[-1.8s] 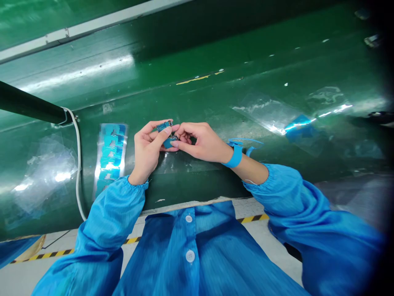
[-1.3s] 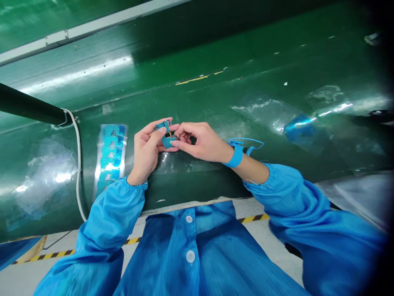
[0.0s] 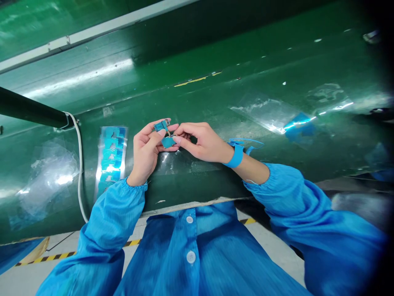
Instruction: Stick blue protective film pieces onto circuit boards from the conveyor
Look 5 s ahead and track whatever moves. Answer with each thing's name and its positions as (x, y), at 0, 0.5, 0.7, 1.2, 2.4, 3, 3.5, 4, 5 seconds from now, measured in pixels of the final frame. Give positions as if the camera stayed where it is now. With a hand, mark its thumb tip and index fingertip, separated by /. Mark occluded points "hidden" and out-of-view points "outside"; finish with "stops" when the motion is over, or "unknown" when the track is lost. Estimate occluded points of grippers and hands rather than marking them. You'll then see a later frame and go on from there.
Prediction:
circuit board with blue film: (166, 134) (167, 135) (160, 135) (165, 129) (263, 14) stops
small circuit board: (372, 36) (372, 36) (372, 36) (372, 36) (372, 36) (372, 36) hidden hidden (103, 152)
clear sheet of blue film pieces: (111, 158) (111, 158) (111, 158) (111, 158) (111, 158) (111, 158) (111, 158) (105, 164) (167, 155)
left hand: (168, 129)/(168, 122) (171, 128)/(169, 124) (172, 128)/(167, 121) (171, 124)/(167, 113) (138, 122)/(140, 125) unknown
right hand: (173, 140)/(177, 145) (174, 140)/(176, 144) (170, 141)/(173, 144) (169, 138)/(175, 133) (190, 161)/(180, 150) (308, 106)/(321, 80) outside unknown

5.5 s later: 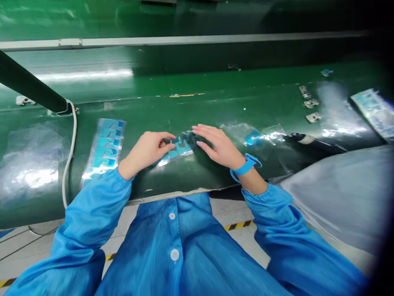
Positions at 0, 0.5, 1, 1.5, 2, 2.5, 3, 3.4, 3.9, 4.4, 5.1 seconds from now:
small circuit board: (166, 141) (166, 137) (166, 133) (166, 128) (157, 121) (163, 122) (165, 119) (172, 121) stops
blue protective film piece: hidden (190, 147) (192, 145) (184, 131) (174, 115) (184, 106) (185, 106) (177, 120) (174, 120) stops
left hand: (173, 145)/(176, 138) (187, 154)/(185, 141) (187, 155)/(186, 141) (177, 114)/(179, 119) (172, 115)/(168, 119) (160, 108)/(171, 109) (173, 111)/(166, 105) (169, 110)/(173, 109) stops
right hand: (198, 145)/(190, 134) (199, 152)/(192, 145) (201, 144)/(194, 144) (188, 115)/(175, 112) (184, 113)/(182, 113) (186, 110)/(189, 114) (187, 113)/(187, 113) (179, 125)/(183, 127) (177, 125)/(181, 129) (174, 127)/(180, 130) (174, 126)/(180, 129)

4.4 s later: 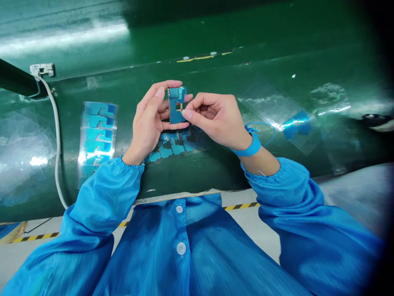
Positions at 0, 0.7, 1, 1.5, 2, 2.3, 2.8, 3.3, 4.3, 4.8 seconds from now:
left hand: (165, 86)/(181, 85) (167, 84)/(181, 86) (166, 86)/(182, 86) (178, 94)/(182, 83) (173, 93)/(183, 85) (174, 92)/(183, 87) (173, 92)/(184, 86) (173, 88)/(184, 85) (172, 86)/(184, 86) (169, 87)/(184, 85)

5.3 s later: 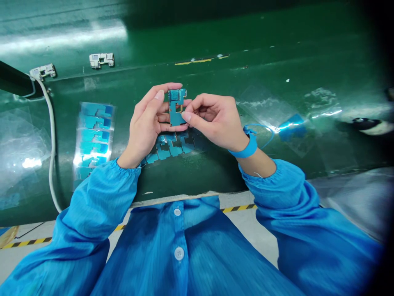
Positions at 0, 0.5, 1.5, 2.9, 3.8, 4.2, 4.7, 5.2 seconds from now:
small circuit board: (177, 108) (176, 107) (176, 108) (177, 108) (176, 108) (175, 108) (168, 99) (169, 106)
blue protective film piece: (177, 108) (177, 107) (177, 108) (177, 108) (176, 108) (175, 108) (167, 100) (168, 102)
left hand: (166, 89)/(181, 88) (164, 86)/(182, 86) (167, 87)/(182, 87) (166, 86)/(182, 87) (165, 87)/(181, 87) (183, 102)/(180, 86) (173, 95)/(166, 73) (185, 106)/(172, 82)
right hand: (176, 118)/(188, 119) (176, 119)/(187, 120) (178, 116)/(188, 119) (175, 118)/(187, 119) (177, 119)/(188, 120) (180, 117)/(188, 120) (192, 99)/(186, 105) (182, 115)/(189, 120)

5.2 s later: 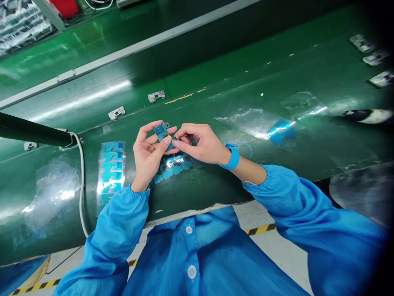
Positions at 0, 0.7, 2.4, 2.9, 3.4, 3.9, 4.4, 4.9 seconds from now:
small circuit board: (164, 136) (165, 132) (198, 67) stops
small circuit board: (156, 96) (156, 96) (181, 162) (177, 163) (162, 155) (143, 146) (150, 140) (148, 141)
blue protective film piece: (163, 134) (165, 132) (201, 67) stops
blue protective film piece: hidden hidden hidden hidden (151, 131) (160, 136) (162, 128) (159, 134)
left hand: (172, 138)/(161, 123) (165, 130)/(160, 119) (188, 169)/(184, 149) (186, 164)/(181, 146) unknown
right hand: (173, 143)/(179, 146) (172, 135)/(180, 137) (194, 170)/(188, 152) (201, 137)/(195, 135) (161, 141)/(150, 131) (166, 138)/(170, 140) (164, 136)/(170, 136) (161, 141)/(167, 140)

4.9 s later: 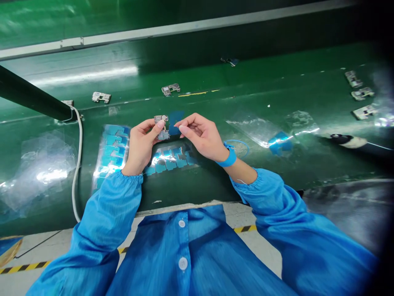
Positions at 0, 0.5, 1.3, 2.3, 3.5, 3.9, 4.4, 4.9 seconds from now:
small circuit board: (162, 127) (169, 130) stops
blue protective film piece: (176, 123) (170, 129) stops
left hand: (166, 120)/(163, 122) (168, 121)/(170, 115) (160, 117)/(172, 114) stops
right hand: (179, 129)/(181, 130) (173, 135)/(179, 137) stops

